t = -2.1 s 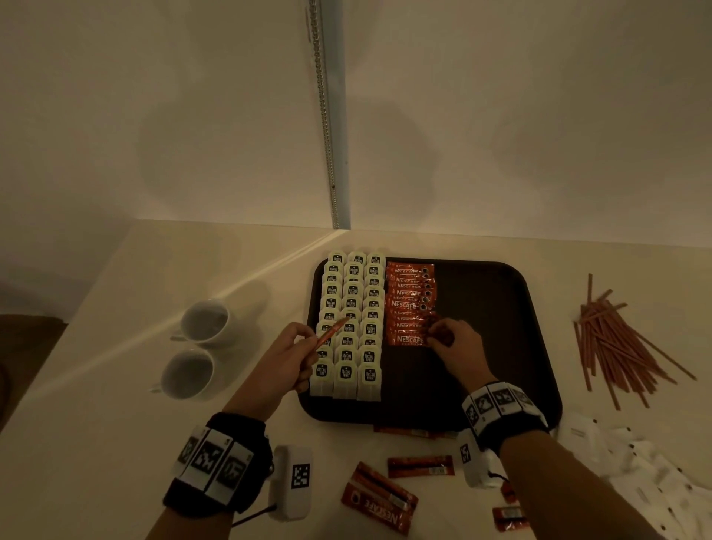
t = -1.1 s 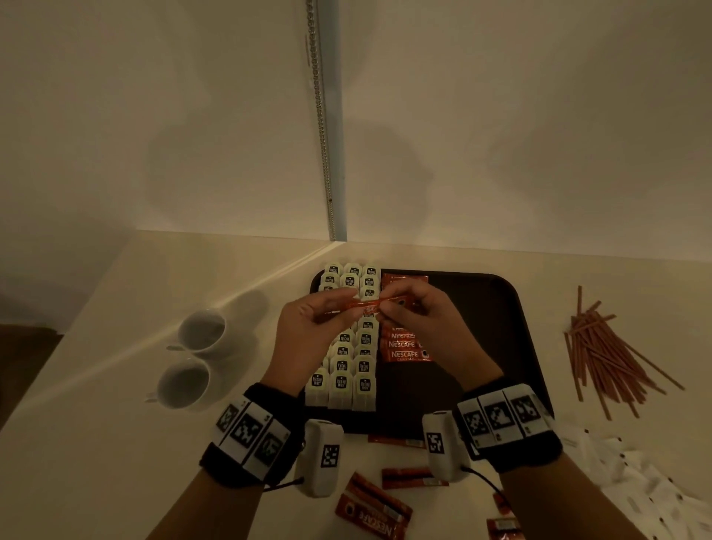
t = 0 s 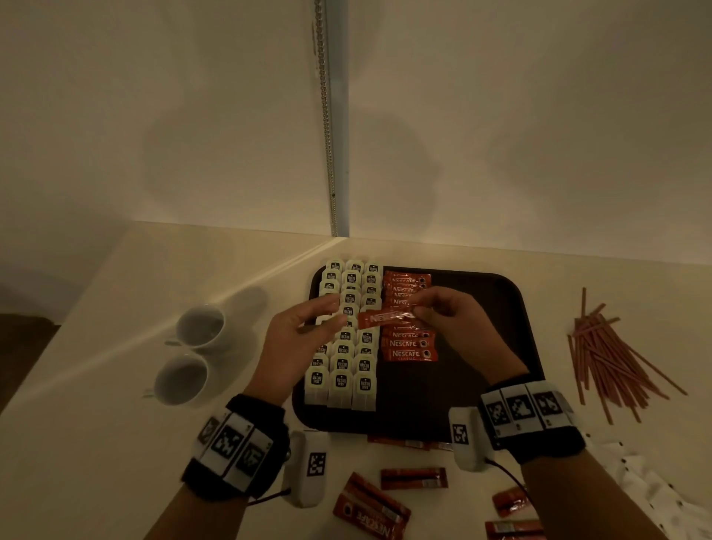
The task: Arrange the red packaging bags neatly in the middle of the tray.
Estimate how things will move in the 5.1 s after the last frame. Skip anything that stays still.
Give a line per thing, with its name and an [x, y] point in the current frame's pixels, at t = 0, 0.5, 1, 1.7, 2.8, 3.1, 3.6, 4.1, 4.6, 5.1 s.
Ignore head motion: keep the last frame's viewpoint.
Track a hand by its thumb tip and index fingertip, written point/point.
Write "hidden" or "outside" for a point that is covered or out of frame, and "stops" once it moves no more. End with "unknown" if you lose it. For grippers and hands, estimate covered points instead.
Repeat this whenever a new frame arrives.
red Nescafe sachet: [386, 318] [410, 360] stops
bunch of red Nescafe sachets: [372, 508] [372, 508] [372, 508] [372, 508] [427, 485] [414, 489] [419, 487] [414, 474] [418, 386] [404, 379]
left hand: [341, 319]/[341, 295] [249, 387]/[262, 378] [225, 413]/[241, 403] [373, 499]/[382, 466] [429, 496]/[425, 462] [409, 494]/[416, 458] [402, 485]/[412, 445] [401, 481]/[398, 457] [408, 369]/[418, 374] [413, 372]/[420, 355]
right hand: [417, 309]/[410, 302] [433, 362]/[433, 356] [427, 357]/[429, 350] [496, 512]/[484, 473] [485, 497]/[474, 471] [461, 481]/[452, 462] [457, 503]/[446, 482] [443, 485]/[445, 465] [446, 328]/[430, 354] [381, 342]/[385, 297]

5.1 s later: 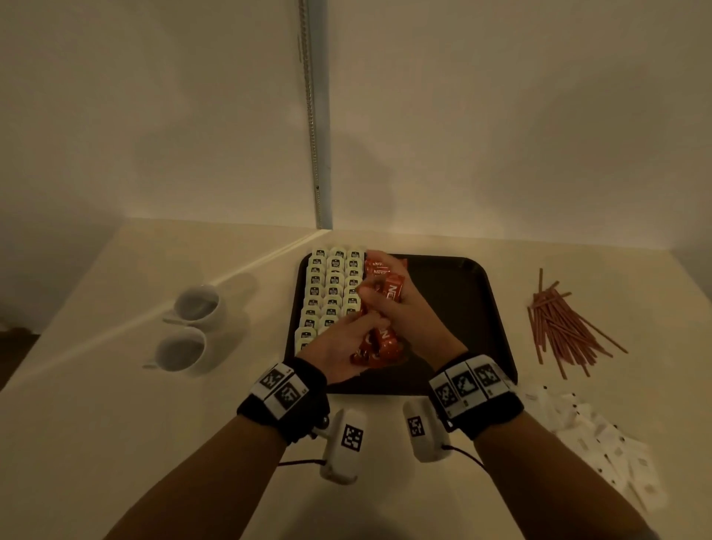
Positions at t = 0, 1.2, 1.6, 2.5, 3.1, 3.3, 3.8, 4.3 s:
bunch of red Nescafe sachets: [382, 323] [351, 293] [344, 270] [329, 252] [305, 295] [306, 295] [316, 296] [344, 287]
red Nescafe sachet: hidden hidden [378, 273] [378, 261] [393, 333] [388, 333] [387, 332] [390, 326]
left hand: [389, 318]/[396, 309] [380, 301]/[374, 293] [370, 280]/[364, 270] [357, 262]/[349, 253] [330, 287]/[322, 289] [323, 291]/[320, 290] [325, 290]/[329, 290] [365, 293]/[363, 289]
right hand: [361, 291]/[364, 254] [380, 281]/[379, 273] [396, 264]/[387, 251] [406, 264]/[397, 254] [417, 333]/[412, 328] [410, 330]/[406, 326] [410, 331]/[408, 325] [380, 275]/[375, 268]

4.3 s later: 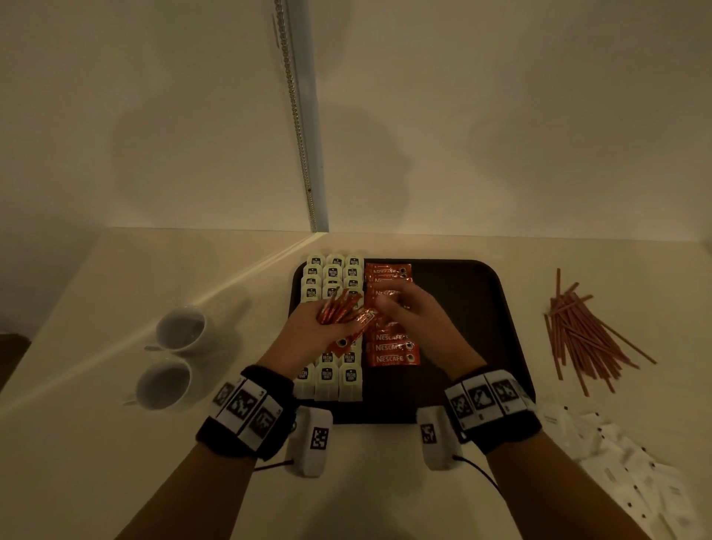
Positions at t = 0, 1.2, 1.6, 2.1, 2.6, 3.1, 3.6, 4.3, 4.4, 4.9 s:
bunch of red Nescafe sachets: [339, 317] [330, 312] [308, 295] [286, 331] [292, 327] [291, 328] [305, 328] [343, 298] [334, 291] [306, 283]
red Nescafe sachet: [362, 322] [370, 304] [366, 296] [394, 360] [390, 359] [390, 363] [391, 365] [393, 372] stops
left hand: [364, 321]/[361, 315] [354, 304]/[355, 303] [337, 294]/[336, 289] [301, 314]/[298, 319] [304, 321]/[307, 317] [303, 325]/[303, 319] [315, 324]/[325, 318] [367, 313]/[360, 307] [362, 309]/[354, 300] [335, 289]/[334, 286]
right hand: [380, 300]/[375, 290] [378, 273]/[384, 275] [397, 290]/[392, 281] [421, 356]/[416, 350] [416, 357]/[411, 350] [414, 359]/[410, 352] [415, 360]/[412, 353] [376, 305]/[370, 301] [383, 298]/[377, 298] [391, 295]/[382, 287]

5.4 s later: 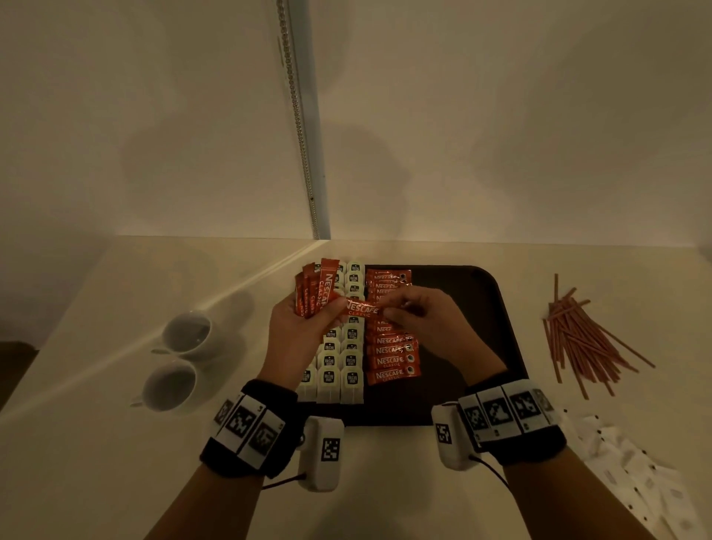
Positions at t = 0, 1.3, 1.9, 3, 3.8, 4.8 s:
bunch of red Nescafe sachets: [317, 292] [279, 339] [329, 325] [316, 297] [305, 308] [311, 327]
red Nescafe sachet: [363, 308] [389, 372] [393, 376] [395, 375] [395, 375] hidden
red Nescafe sachet: hidden hidden hidden [372, 300] [384, 322] [392, 380]
left hand: [340, 298]/[337, 295] [301, 339]/[300, 342] [342, 326]/[343, 326] [350, 305]/[352, 299] [334, 309]/[335, 313] [316, 330]/[323, 323]
right hand: [388, 311]/[380, 305] [408, 370]/[410, 362] [406, 349]/[412, 346] [383, 284]/[379, 276] [416, 324]/[411, 319] [415, 380]/[417, 375]

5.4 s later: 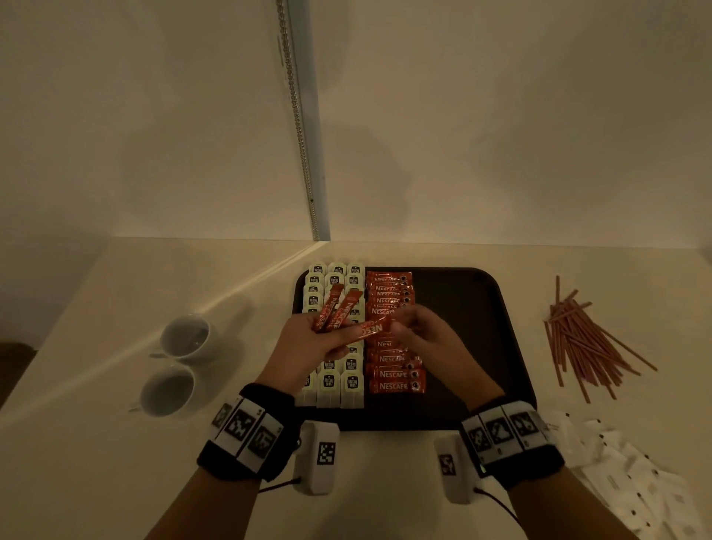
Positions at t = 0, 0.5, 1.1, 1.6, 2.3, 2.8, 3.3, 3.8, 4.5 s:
bunch of red Nescafe sachets: [337, 311] [323, 303] [319, 304] [319, 296] [287, 329] [302, 337] [323, 327] [339, 316] [317, 307]
red Nescafe sachet: [370, 328] [363, 302] [376, 301] [370, 313] [397, 395] [393, 392] [393, 396] stops
red Nescafe sachet: hidden hidden hidden hidden hidden hidden [345, 331] [373, 311] [363, 313]
left hand: [357, 328]/[355, 323] [358, 309]/[357, 321] [359, 316]/[361, 300] [349, 309]/[351, 301] [290, 318]/[301, 334] [310, 339]/[317, 342] [333, 347]/[333, 333] [351, 323]/[361, 315] [356, 316]/[359, 299]
right hand: [392, 328]/[390, 319] [369, 306]/[355, 293] [374, 298]/[372, 283] [394, 307]/[386, 297] [424, 393]/[422, 389] [417, 389]/[416, 383] [419, 385]/[421, 379] [366, 320]/[357, 312] [367, 299]/[367, 293]

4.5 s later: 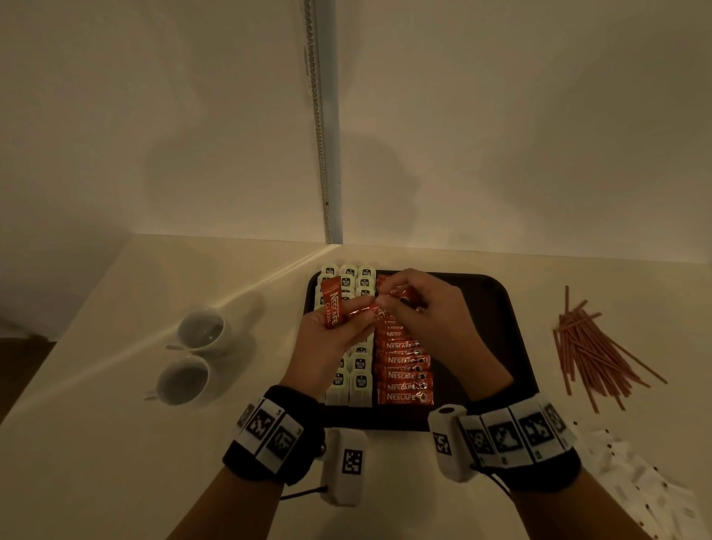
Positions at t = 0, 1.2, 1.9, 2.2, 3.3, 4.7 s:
bunch of red Nescafe sachets: [333, 303] [328, 309] [309, 321] [315, 331] hidden hidden
red Nescafe sachet: [378, 308] [392, 340] [402, 401] [399, 403] [406, 407] [406, 407]
red Nescafe sachet: hidden hidden hidden hidden [386, 297] [407, 373]
left hand: [370, 313]/[373, 297] [347, 311]/[358, 312] [317, 328]/[324, 334] [318, 346]/[324, 346] [387, 322]/[385, 315] [348, 363]/[351, 339]
right hand: [382, 296]/[382, 291] [423, 337]/[414, 331] [424, 402]/[424, 395] [420, 402]/[424, 394] [390, 302]/[381, 303] [435, 368]/[426, 365]

